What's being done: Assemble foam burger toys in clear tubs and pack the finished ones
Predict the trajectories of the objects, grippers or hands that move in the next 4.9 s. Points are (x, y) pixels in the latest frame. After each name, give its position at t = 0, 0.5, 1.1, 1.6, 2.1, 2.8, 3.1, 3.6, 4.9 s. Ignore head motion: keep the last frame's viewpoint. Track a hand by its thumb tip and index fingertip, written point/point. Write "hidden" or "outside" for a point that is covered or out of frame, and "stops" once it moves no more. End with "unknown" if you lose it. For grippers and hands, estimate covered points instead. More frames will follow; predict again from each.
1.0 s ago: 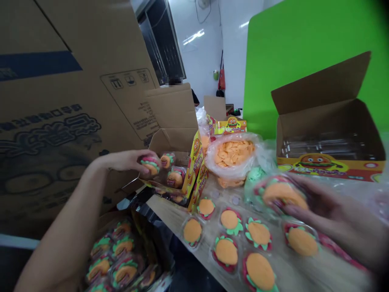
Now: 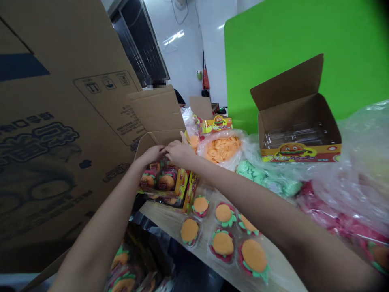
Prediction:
foam burger in clear labelled tub: (378, 254) (370, 255) (360, 257) (367, 260) outside (386, 254) outside outside outside
right hand: (167, 156)/(168, 154) (365, 245)/(350, 232) (362, 269)/(366, 243) (369, 277)/(371, 247) (377, 287)/(362, 268) (388, 281)/outside outside outside (324, 246)/(316, 235)

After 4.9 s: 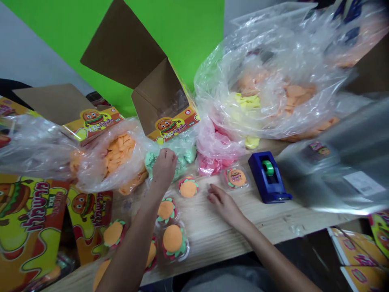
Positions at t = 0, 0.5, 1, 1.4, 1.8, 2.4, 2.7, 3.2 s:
foam burger in clear labelled tub: (188, 188) (200, 192) (204, 194) (205, 202) (202, 204) (202, 207) (203, 216) (201, 230)
left hand: (175, 157)/(175, 157) (197, 174)/(201, 164) (208, 203)/(209, 186) (209, 221)/(212, 204) (196, 224)/(209, 207) (193, 233)/(204, 220) (196, 246)/(206, 240) unknown
right hand: (212, 194)/(209, 187) (213, 192)/(213, 198) (218, 194)/(219, 198) (224, 198)/(225, 207) (220, 205)/(224, 212) (223, 210)/(226, 219) (227, 216)/(225, 225) (224, 217)/(225, 230)

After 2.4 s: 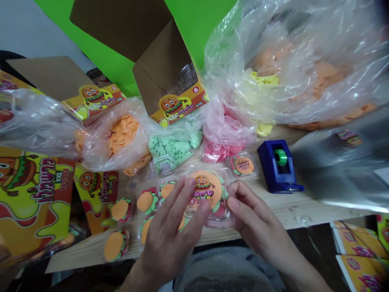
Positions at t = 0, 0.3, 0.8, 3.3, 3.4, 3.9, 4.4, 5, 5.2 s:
foam burger in clear labelled tub: (206, 193) (203, 203) (193, 215) (219, 254) (219, 253) (215, 256) (220, 260) (221, 234) (209, 238)
left hand: (195, 217)/(209, 206) (199, 230)/(209, 226) unknown
right hand: (230, 198)/(233, 206) (235, 204)/(232, 213) (231, 204)/(230, 218) (242, 245)/(236, 240) (240, 245)/(233, 241) (230, 256)/(226, 252) (235, 241)/(233, 244) (257, 228)/(254, 229) (244, 243)/(246, 244)

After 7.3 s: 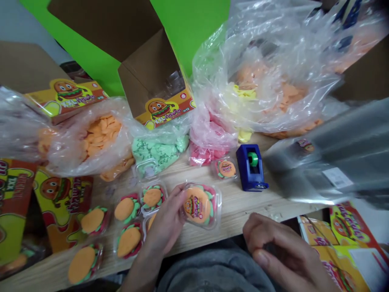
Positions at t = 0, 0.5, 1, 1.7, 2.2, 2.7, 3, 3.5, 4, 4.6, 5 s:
foam burger in clear labelled tub: (200, 206) (199, 208) (198, 215) (223, 175) (229, 164) stops
foam burger in clear labelled tub: (151, 224) (151, 224) (151, 224) (151, 224) (151, 224) (157, 234) (195, 233) (201, 223) (204, 223) (198, 226) (194, 214)
foam burger in open clear tub: (152, 197) (152, 197) (152, 197) (152, 197) (152, 197) (165, 195) (163, 189) stops
left hand: (186, 191)/(192, 186) (184, 192)/(190, 187) (188, 192)/(199, 197) (220, 166)/(217, 160) (168, 157)/(168, 148) (146, 160)/(147, 162) (148, 157)/(149, 157) (218, 252)/(211, 214) (214, 233)/(218, 224) (219, 248)/(202, 214) (206, 223)/(196, 203)
right hand: (252, 249)/(257, 258) (219, 216)/(231, 225) (208, 222)/(219, 223) (234, 185)/(235, 183) (218, 196)/(218, 195) (173, 215)/(172, 217) (208, 213)/(209, 218) (211, 200)/(211, 197) (212, 199)/(213, 200) (208, 194)/(212, 195) (215, 196)/(220, 182)

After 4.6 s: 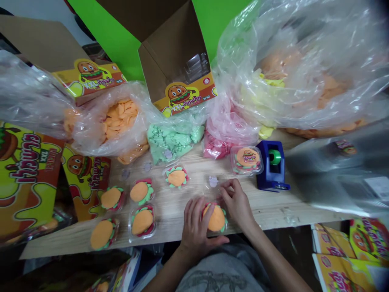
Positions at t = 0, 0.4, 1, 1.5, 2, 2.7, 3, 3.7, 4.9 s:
foam burger in clear labelled tub: (215, 218) (210, 206) (205, 202) (200, 207) (203, 221) (198, 255) (198, 251) (197, 241) (209, 250)
left hand: (230, 242)/(215, 207) (217, 216)/(209, 195) (215, 216)/(199, 194) (197, 218)/(198, 199) (197, 216)/(200, 211) (192, 264)/(193, 264) (190, 258)/(196, 250) (191, 237)/(195, 242) (211, 247)/(211, 254)
right hand: (222, 188)/(226, 189) (230, 190)/(236, 177) (213, 217)/(214, 207) (211, 222)/(210, 196) (219, 228)/(220, 203) (219, 254)/(213, 250) (219, 256)/(213, 247) (221, 235)/(213, 234) (222, 242)/(214, 246)

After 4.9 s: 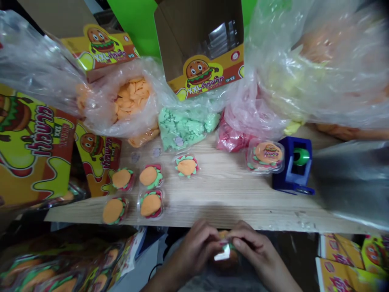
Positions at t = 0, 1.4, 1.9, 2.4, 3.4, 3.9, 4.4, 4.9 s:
foam burger in clear labelled tub: (224, 250) (209, 253) (207, 249) (212, 246) (223, 248) (236, 261) (239, 204) (231, 193)
left hand: (219, 241)/(217, 247) (211, 226)/(211, 233) (203, 226)/(207, 233) (203, 229)/(205, 229) (215, 231)/(212, 233) (235, 236)/(231, 246) (240, 204)/(228, 187) (233, 188)/(222, 179)

